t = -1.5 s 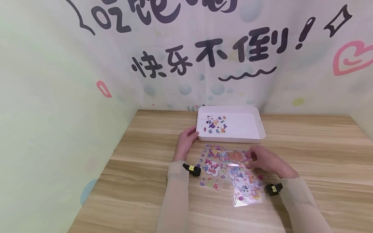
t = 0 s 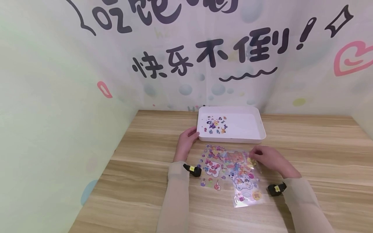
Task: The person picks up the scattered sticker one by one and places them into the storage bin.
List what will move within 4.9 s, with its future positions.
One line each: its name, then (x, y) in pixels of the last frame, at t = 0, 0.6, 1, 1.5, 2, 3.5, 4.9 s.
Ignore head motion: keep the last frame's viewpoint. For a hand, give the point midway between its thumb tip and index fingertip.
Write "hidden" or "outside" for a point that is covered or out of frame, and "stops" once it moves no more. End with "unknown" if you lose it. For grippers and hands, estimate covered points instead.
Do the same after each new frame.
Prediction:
clear sticker sheet with yellow figure: (240, 169) (239, 168) (239, 167) (238, 165) (238, 165) (240, 162) (242, 154)
right hand: (250, 156) (249, 156) (249, 156) (249, 157) (249, 155) (252, 154) (258, 145)

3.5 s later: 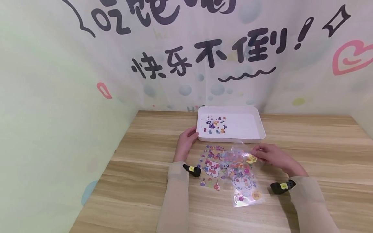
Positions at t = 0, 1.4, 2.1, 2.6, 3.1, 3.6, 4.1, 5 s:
clear sticker sheet with yellow figure: (239, 162) (241, 154) (246, 139) (248, 135) (248, 135) (247, 134) (245, 133) (239, 130)
right hand: (251, 154) (257, 144) (262, 139) (266, 136) (266, 136) (265, 135) (264, 134) (258, 133)

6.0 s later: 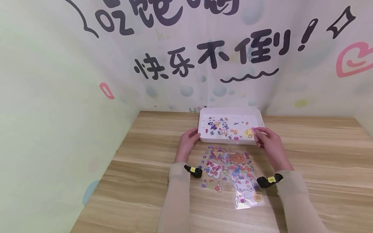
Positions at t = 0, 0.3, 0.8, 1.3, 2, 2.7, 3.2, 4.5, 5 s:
clear sticker sheet with yellow figure: (235, 128) (234, 127) (232, 125) (227, 125) (225, 122) (222, 118) (220, 117) (217, 118) (217, 119)
right hand: (254, 130) (254, 129) (251, 127) (246, 126) (242, 122) (239, 118) (236, 118) (230, 119) (229, 121)

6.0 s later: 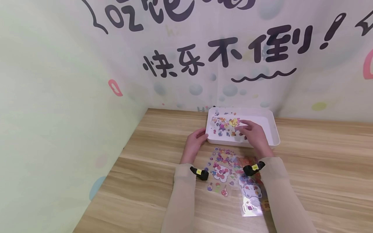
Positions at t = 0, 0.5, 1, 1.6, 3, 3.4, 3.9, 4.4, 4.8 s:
right hand: (238, 124) (238, 124) (237, 126) (235, 128) (235, 129) (233, 131) (231, 137) (231, 136) (232, 134)

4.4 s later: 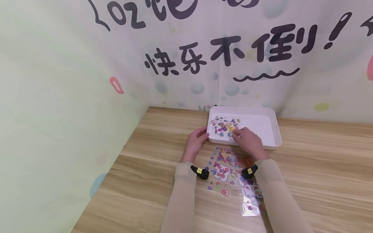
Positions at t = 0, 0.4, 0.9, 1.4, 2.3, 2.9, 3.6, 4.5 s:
right hand: (232, 135) (234, 134) (234, 134) (235, 132) (237, 128) (236, 129) (248, 137) (257, 147)

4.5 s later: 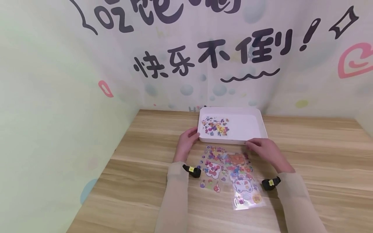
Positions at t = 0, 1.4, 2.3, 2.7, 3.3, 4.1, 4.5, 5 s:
clear sticker sheet with orange and white bears: (242, 181) (242, 181) (242, 181) (241, 180) (239, 177) (239, 177) (235, 176) (235, 176)
right hand: (245, 144) (242, 154) (242, 157) (243, 156) (241, 153) (243, 153) stops

